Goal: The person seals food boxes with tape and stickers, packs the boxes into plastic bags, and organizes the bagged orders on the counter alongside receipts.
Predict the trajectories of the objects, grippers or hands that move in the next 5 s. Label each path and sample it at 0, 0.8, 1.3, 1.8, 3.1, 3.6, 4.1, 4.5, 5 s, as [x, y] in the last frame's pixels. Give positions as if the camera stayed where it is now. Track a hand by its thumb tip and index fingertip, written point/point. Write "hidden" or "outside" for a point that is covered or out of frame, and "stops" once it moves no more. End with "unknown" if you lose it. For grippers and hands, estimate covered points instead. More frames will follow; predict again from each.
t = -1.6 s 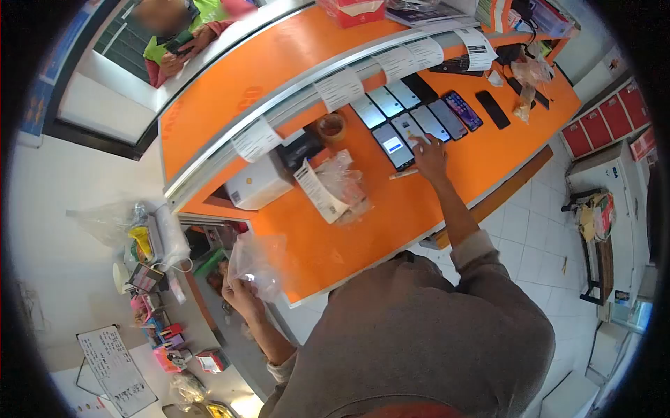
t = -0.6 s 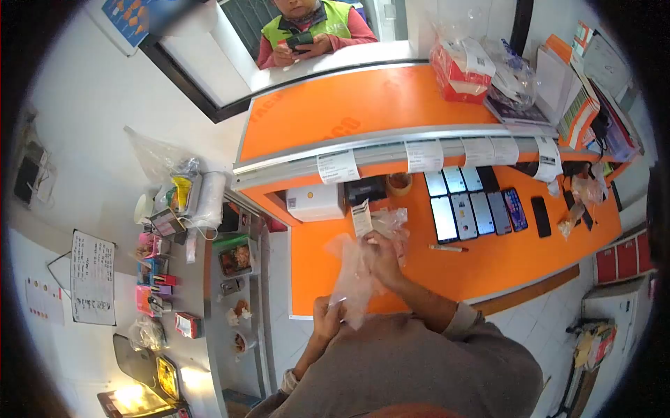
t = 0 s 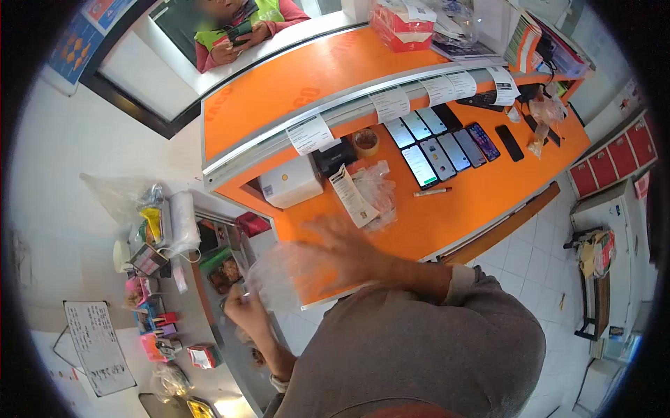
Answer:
clear plastic bag: [281, 276] [323, 249] [319, 276] [375, 247] [298, 296] [245, 320] [246, 364] [246, 396] outside
white order receipt: [462, 85] [462, 85] [462, 85] [462, 85] [252, 101] [252, 75] hidden hidden hidden
left hand: [254, 281]/[249, 301] [292, 290]/[278, 285] [279, 295]/[272, 269] [336, 257]/[334, 261] [269, 318]/[275, 317] [232, 333]/[238, 334] [240, 385]/[246, 381] [240, 414]/[245, 412] outside
right hand: [318, 263]/[299, 237] [353, 268]/[356, 259] [366, 257]/[357, 258] [400, 211]/[401, 197] [262, 100]/[236, 91] [267, 79]/[263, 73] [252, 94]/[258, 92] [247, 90]/[252, 83] outside

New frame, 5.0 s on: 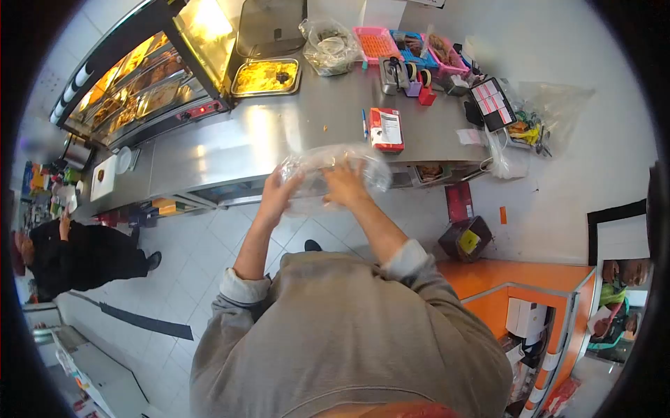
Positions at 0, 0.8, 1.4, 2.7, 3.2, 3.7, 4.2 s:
clear plastic bag: [333, 173] [270, 137] [249, 141] [212, 111] [236, 124] [252, 123] [308, 56]
small red food box: [385, 129] [292, 92] [249, 155] [223, 122] [245, 135] [274, 131] [325, 79]
left hand: [298, 173]/[298, 168] [238, 132]/[245, 141] [218, 148]/[220, 149] [190, 115]/[186, 117] [230, 135]/[221, 126] [267, 121]/[268, 109] [308, 32]/[322, 38]
right hand: [324, 186]/[323, 171] [295, 105]/[289, 72] [253, 152]/[228, 146] [235, 82]/[231, 74] [253, 138]/[242, 108] [231, 126]/[243, 114] [336, 90]/[337, 70]

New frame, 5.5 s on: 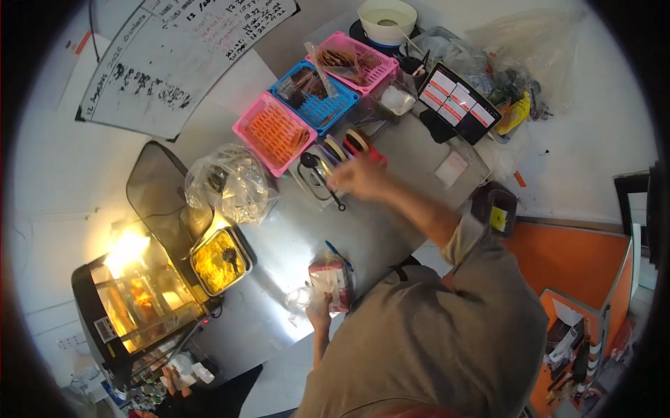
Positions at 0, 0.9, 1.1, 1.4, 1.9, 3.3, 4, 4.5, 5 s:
clear plastic bag: [322, 284] [308, 305] [306, 309] [277, 333] [246, 368] [434, 371] [525, 373] [533, 374] [534, 372]
small red food box: [330, 284] [318, 309] [317, 312] [291, 327] [258, 358] [432, 373] [520, 379] [527, 379] [528, 377]
white order receipt with QR code: hidden hidden hidden hidden hidden [594, 349] [594, 349] [594, 349] [590, 369]
left hand: [328, 296]/[327, 294] [316, 306]/[313, 305] [313, 304]/[313, 306] [286, 327]/[291, 322] [262, 353]/[267, 335] [418, 358]/[428, 348] [524, 368]/[527, 362] stops
right hand: [335, 185]/[331, 184] [320, 297]/[321, 293] [318, 301]/[318, 296] [303, 337]/[294, 334] [278, 368]/[266, 362] [433, 377]/[440, 369] [520, 373]/[521, 369] [574, 363]/[575, 359] [588, 372]/[593, 364]

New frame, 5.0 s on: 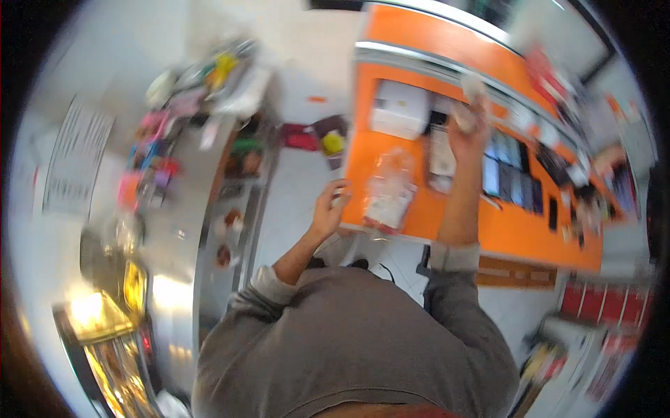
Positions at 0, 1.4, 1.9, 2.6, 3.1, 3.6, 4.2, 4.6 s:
white order receipt with QR code: [471, 96] [159, 192] [168, 179] [148, 188] [146, 190] [140, 192] [146, 188] [146, 191]
left hand: [350, 196]/[347, 183] [157, 192]/[161, 189] [165, 180]/[173, 180] [142, 192]/[148, 186] [139, 192]/[145, 188] [135, 194]/[140, 191] [140, 191]/[147, 189] [140, 193]/[146, 190]
right hand: [479, 104]/[471, 89] [177, 165]/[181, 163] [154, 165]/[161, 163] [172, 159]/[176, 160] [169, 166]/[170, 167] [174, 155]/[175, 143] [184, 130]/[189, 120] [181, 118]/[185, 104]

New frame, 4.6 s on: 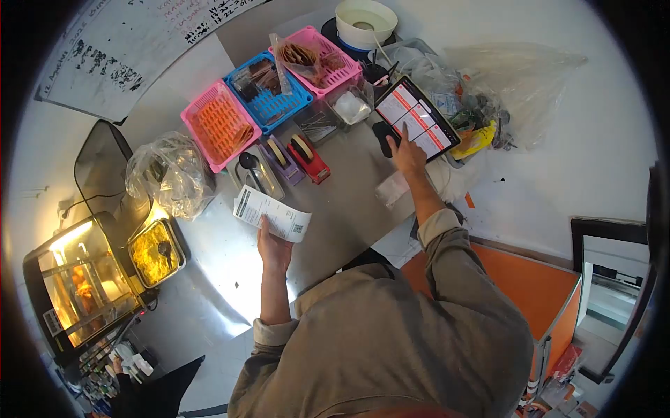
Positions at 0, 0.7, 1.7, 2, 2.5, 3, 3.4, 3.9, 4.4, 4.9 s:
clear plastic bag: hidden hidden [460, 373] [460, 373] [460, 373] [458, 377] [451, 362] [502, 406] [556, 394] [569, 358]
small red food box: hidden hidden [452, 373] [452, 373] [452, 373] [451, 372] [443, 356] [495, 404] [553, 394] [566, 360]
white order receipt with QR code: [271, 214] [271, 218] [420, 282] [464, 353] [455, 370] [457, 381] [452, 370] [507, 403] [557, 387] [571, 360]
left hand: [262, 217]/[271, 208] [262, 222]/[269, 214] [409, 280]/[417, 274] [488, 333]/[489, 328] [475, 351]/[471, 349] [477, 370]/[476, 366] [472, 363]/[467, 362] [527, 397]/[523, 395] outside outside
right hand: [390, 139]/[407, 123] [382, 130]/[398, 113] [412, 321]/[409, 316] [445, 378]/[443, 373] [440, 389]/[438, 386] [439, 395]/[436, 393] [431, 382]/[426, 383] [486, 412]/[493, 408] [547, 393]/[549, 392] [562, 356]/[566, 353]

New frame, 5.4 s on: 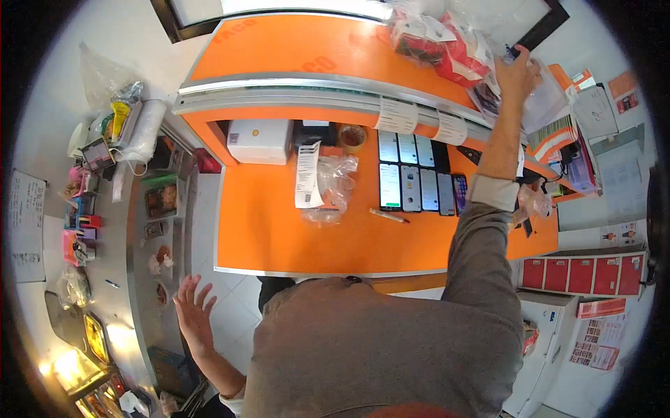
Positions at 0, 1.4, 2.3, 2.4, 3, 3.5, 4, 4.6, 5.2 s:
clear plastic bag: [419, 37] [419, 37] [403, 26] [411, 25] [481, 66] [467, 58] stops
small red food box: [420, 44] [420, 44] [406, 44] [412, 43] [477, 78] [468, 63] stops
white order receipt with QR code: [431, 28] [431, 28] [418, 27] [425, 28] [492, 65] [486, 58] stops
bagged large red and white boxes: [466, 55] [466, 55] [465, 48] [474, 39] [512, 81] [506, 76] stops
long white printed receipt: hidden hidden hidden hidden hidden hidden hidden [369, 164] [345, 97]
left hand: [172, 299]/[190, 278] [408, 108]/[410, 94] [415, 10]/[377, 9] [427, 10]/[392, 1] [494, 48]/[480, 48] [320, 114]/[321, 120] [309, 165]/[302, 150] [338, 148]/[328, 135] [340, 37]/[326, 28]
right hand: [492, 57]/[511, 46] [554, 89]/[557, 77] [482, 12]/[483, 17] [510, 16]/[507, 21] [518, 48]/[524, 45] [354, 124]/[349, 116] [322, 104]/[331, 89] [368, 172]/[367, 155] [345, 136]/[341, 133]

